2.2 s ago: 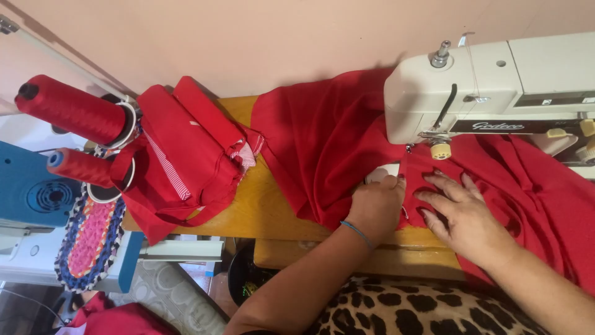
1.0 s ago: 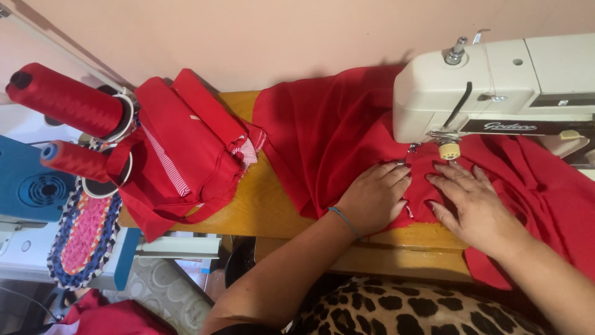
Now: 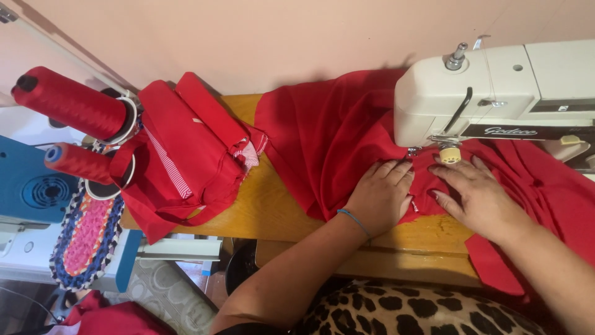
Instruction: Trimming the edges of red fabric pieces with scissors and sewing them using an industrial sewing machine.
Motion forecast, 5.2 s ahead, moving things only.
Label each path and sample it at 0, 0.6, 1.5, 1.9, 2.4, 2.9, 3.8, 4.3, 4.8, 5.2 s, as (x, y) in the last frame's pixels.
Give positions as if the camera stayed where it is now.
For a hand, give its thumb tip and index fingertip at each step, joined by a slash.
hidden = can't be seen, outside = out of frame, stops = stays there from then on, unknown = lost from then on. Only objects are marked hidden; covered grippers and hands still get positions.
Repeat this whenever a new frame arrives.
large red fabric piece: (422, 182) (424, 181) (420, 175) (411, 182) stops
left hand: (411, 199)/(413, 171) (415, 194)/(414, 168) (411, 187)/(406, 171) (399, 179)/(398, 160) (401, 174)/(398, 164) (402, 168)/(400, 161) stops
right hand: (434, 198)/(432, 169) (437, 193)/(432, 165) (436, 178)/(429, 169) (418, 171)/(408, 158) (417, 165)/(410, 156) (417, 166)/(413, 157) (418, 168)/(414, 158) (419, 168)/(414, 158) (420, 168)/(416, 159) (415, 175)/(411, 157)

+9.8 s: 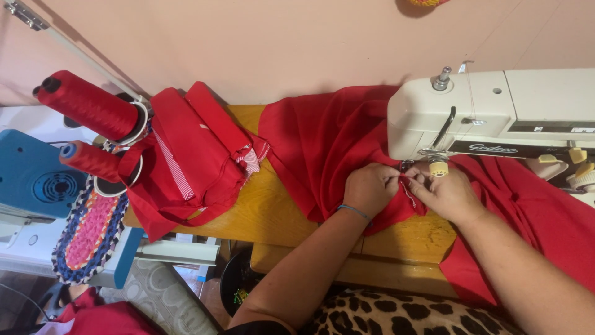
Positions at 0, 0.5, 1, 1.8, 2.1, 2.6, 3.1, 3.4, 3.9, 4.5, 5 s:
right hand: (410, 187)/(408, 176) (411, 180)/(408, 175) (408, 179)/(409, 172) (409, 181)/(405, 174) (409, 182)/(406, 174) (410, 181)/(408, 175) stops

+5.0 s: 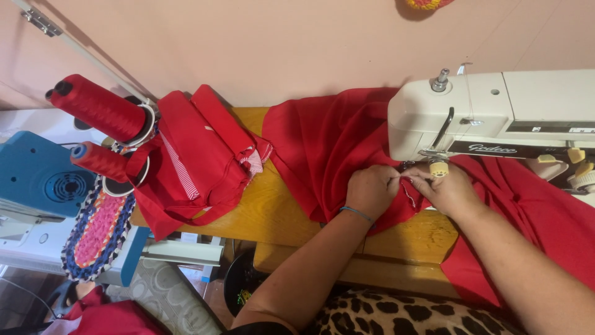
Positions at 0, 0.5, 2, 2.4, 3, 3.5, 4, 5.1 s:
large red fabric piece: (403, 195) (404, 195) (411, 199) stops
left hand: (397, 180)/(397, 178) (398, 182)/(398, 184) (397, 216)/(406, 192) (396, 221)/(407, 196) (395, 222)/(405, 194) (395, 223)/(407, 197) (395, 221)/(407, 196) (399, 224)/(407, 198)

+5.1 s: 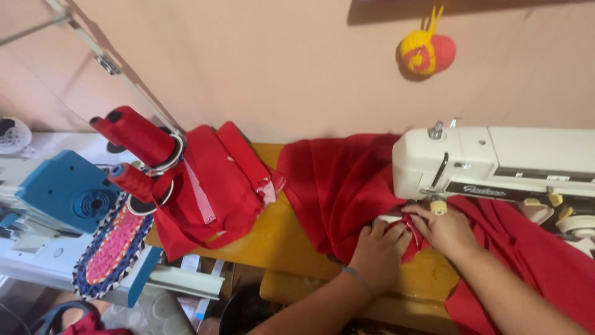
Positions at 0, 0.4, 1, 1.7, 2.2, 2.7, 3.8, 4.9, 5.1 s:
left hand: (402, 256)/(409, 231) (400, 256)/(409, 234) (400, 256)/(407, 233) (397, 241)/(403, 229) (396, 214)/(396, 212) (395, 213)/(396, 211) (396, 219)/(396, 216) (396, 221)/(395, 223) (396, 220)/(395, 222)

